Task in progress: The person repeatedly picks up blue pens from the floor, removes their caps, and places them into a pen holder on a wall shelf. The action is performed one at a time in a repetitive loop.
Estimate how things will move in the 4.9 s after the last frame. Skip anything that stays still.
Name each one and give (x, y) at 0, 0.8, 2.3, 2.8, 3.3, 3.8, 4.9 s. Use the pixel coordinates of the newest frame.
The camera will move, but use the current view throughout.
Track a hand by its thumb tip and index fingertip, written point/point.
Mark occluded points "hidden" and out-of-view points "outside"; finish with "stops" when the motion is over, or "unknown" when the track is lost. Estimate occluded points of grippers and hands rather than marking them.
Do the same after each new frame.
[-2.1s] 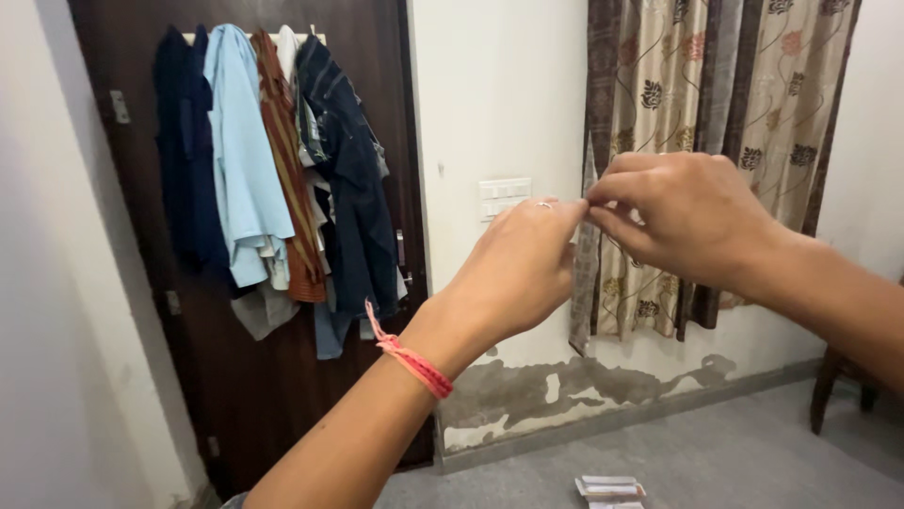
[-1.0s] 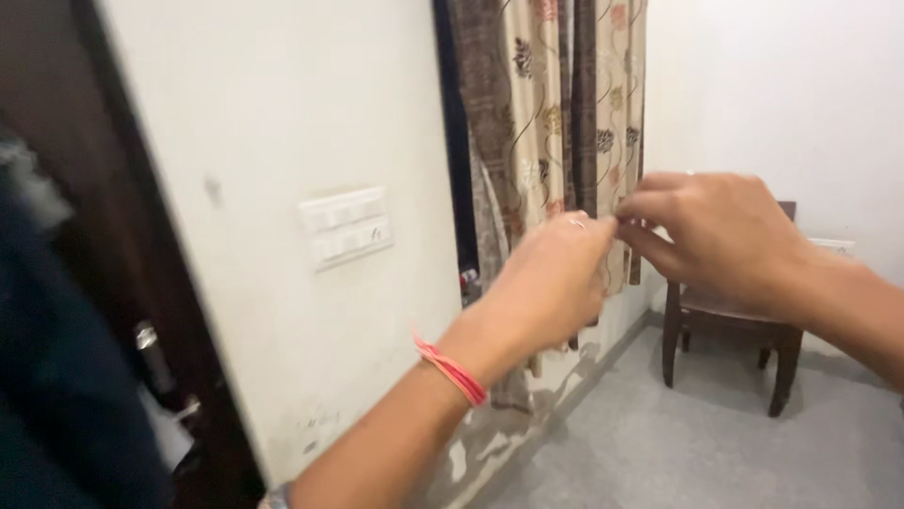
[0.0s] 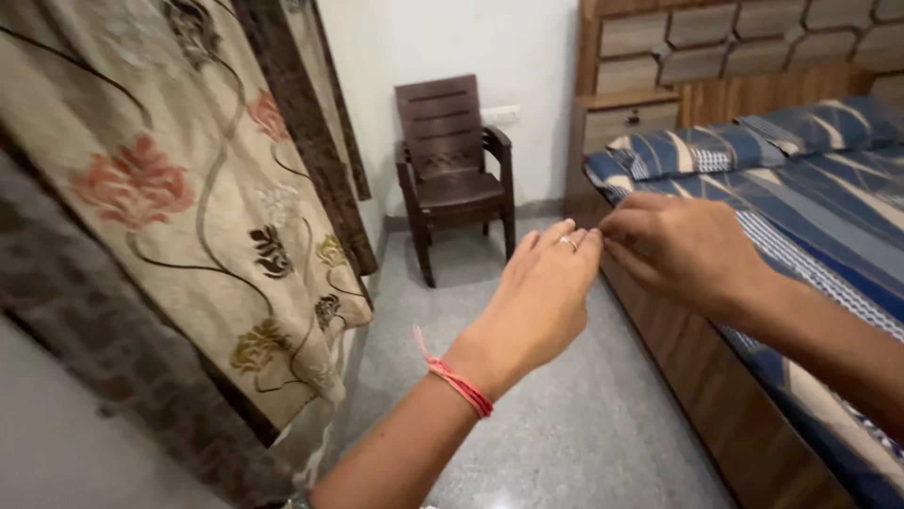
blue-capped ballpoint pen: hidden outside outside outside outside outside (783, 252)
left hand: (567, 281)/(593, 232) (601, 485)/(615, 463) outside outside outside outside/(638, 501) (743, 293)/(767, 263)
right hand: (607, 243)/(606, 232) (623, 470)/(624, 464) outside outside outside (642, 502)/(642, 496) (775, 283)/(773, 270)

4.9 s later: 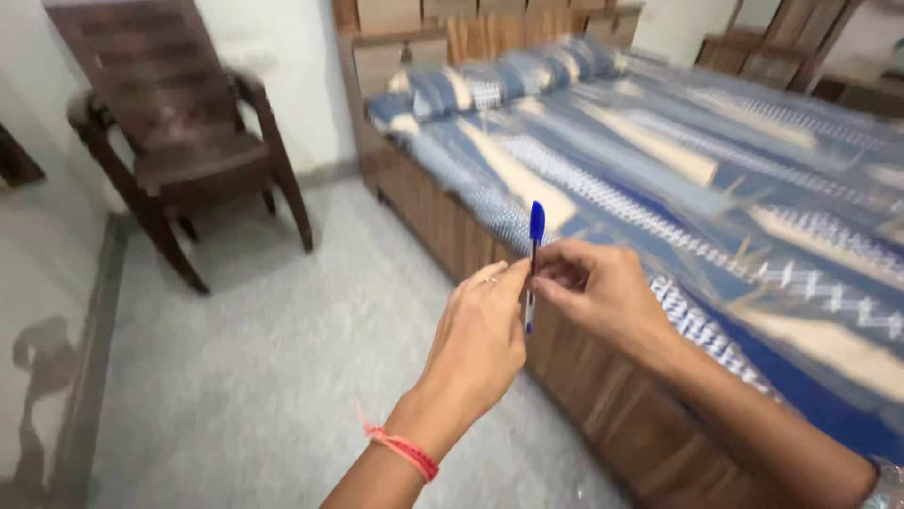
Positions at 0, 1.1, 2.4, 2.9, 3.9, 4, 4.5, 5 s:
blue-capped ballpoint pen: (533, 266) hidden hidden hidden outside outside outside outside

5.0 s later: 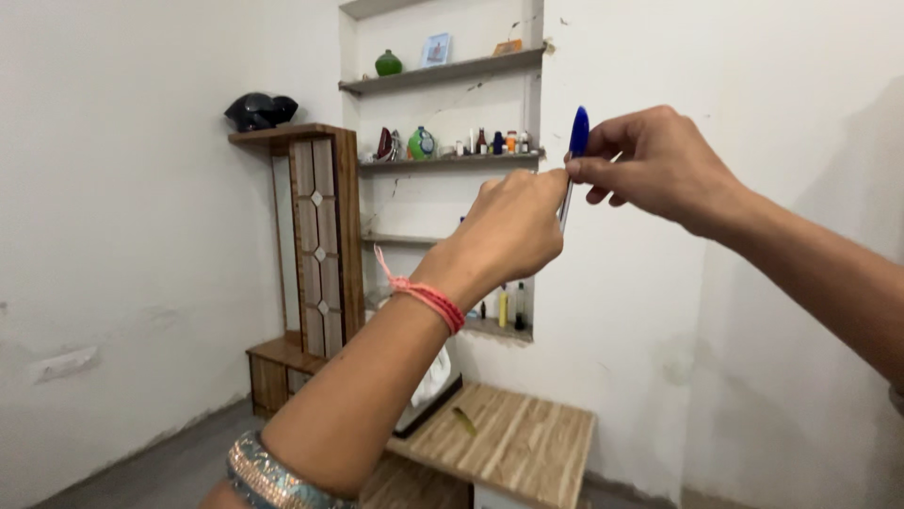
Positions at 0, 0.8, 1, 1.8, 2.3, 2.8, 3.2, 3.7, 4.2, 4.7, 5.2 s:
blue-capped ballpoint pen: (571, 170) (436, 182) (423, 187) (413, 200) (418, 211) (442, 233) (445, 248) (448, 253) hidden hidden hidden
left hand: (537, 214)/(549, 199) (420, 198)/(430, 190) (406, 202)/(415, 192) (395, 210)/(400, 203) (405, 215)/(410, 206) (428, 235)/(434, 228) (433, 250)/(438, 244) (434, 256)/(439, 249) (432, 257)/(437, 252) (432, 251)/(437, 246) (432, 233)/(441, 227)
right hand: (573, 169)/(577, 174) (435, 172)/(440, 170) (423, 179)/(427, 175) (412, 194)/(417, 191) (417, 206)/(423, 204) (442, 226)/(446, 225) (445, 242)/(449, 240) (449, 252)/(454, 253) (450, 257)/(455, 258) (448, 242)/(452, 242) (446, 223)/(450, 223)

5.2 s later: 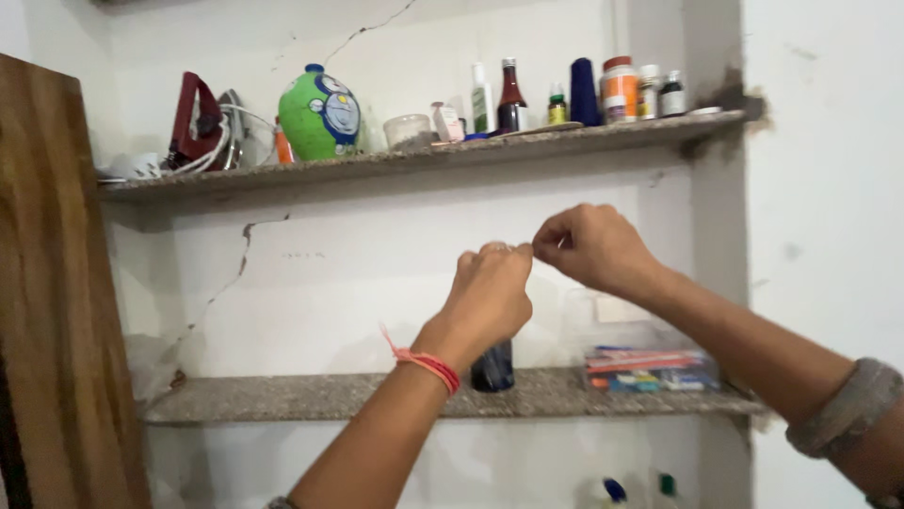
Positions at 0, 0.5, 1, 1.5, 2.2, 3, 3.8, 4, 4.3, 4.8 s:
left hand: (505, 287)/(520, 263) (713, 236)/(745, 212) unknown
right hand: (539, 250)/(542, 246) (814, 150)/(812, 146) unknown

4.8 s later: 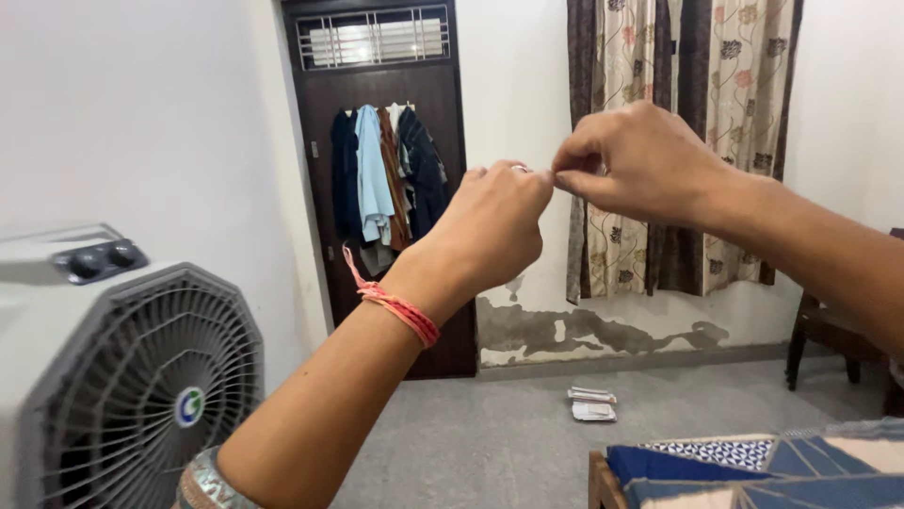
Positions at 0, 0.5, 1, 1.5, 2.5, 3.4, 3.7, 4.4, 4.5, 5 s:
left hand: (517, 216)/(528, 208) (466, 185)/(476, 180) (456, 173)/(465, 170) (465, 168)/(472, 162) (473, 158)/(478, 156) (555, 163)/(559, 161) (581, 169)/(587, 167) (607, 257)/(618, 247) (608, 281)/(619, 272) (614, 390)/(623, 390)
right hand: (565, 183)/(566, 177) (496, 162)/(498, 158) (482, 152)/(483, 146) (484, 150)/(485, 146) (485, 147)/(487, 146) (565, 154)/(567, 153) (594, 160)/(597, 160) (617, 252)/(620, 250) (616, 275)/(619, 273) (618, 387)/(621, 386)

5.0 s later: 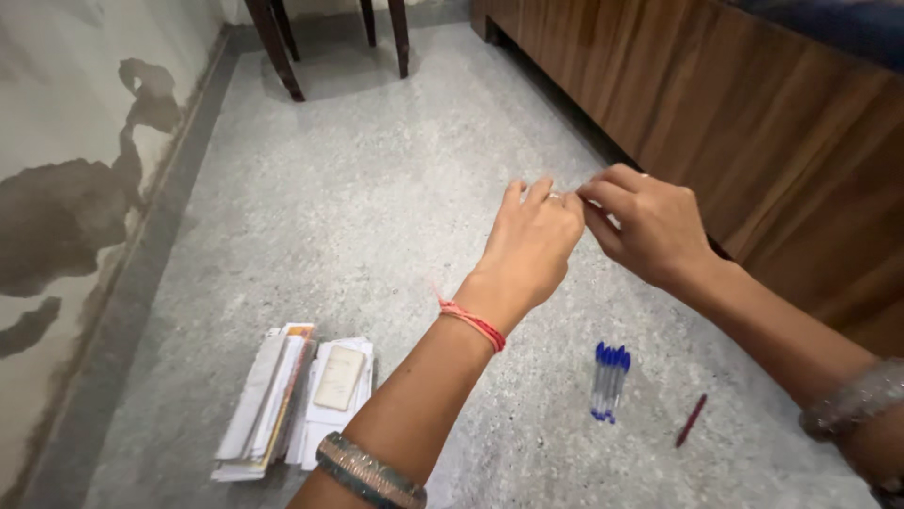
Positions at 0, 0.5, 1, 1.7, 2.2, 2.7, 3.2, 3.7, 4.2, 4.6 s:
blue-capped ballpoint pen: (619, 386) (619, 386) (619, 386) (619, 386) (607, 407) (613, 408) (623, 391) (582, 320) (560, 305) (590, 245)
left hand: (545, 236)/(564, 209) (553, 333)/(564, 324) (554, 360)/(560, 355) (547, 394)/(552, 389) (559, 391)/(577, 360) (563, 387)/(571, 366) (564, 387)/(570, 360) (558, 347)/(570, 321) (536, 338)/(549, 299) (551, 279)/(576, 233)
right hand: (584, 208)/(584, 200) (610, 321)/(612, 318) (649, 375)/(648, 371) (622, 401)/(621, 386) (608, 410)/(624, 389) (612, 411)/(625, 387) (617, 389)/(625, 394) (573, 331)/(581, 329) (552, 308)/(554, 303) (581, 242)/(581, 234)

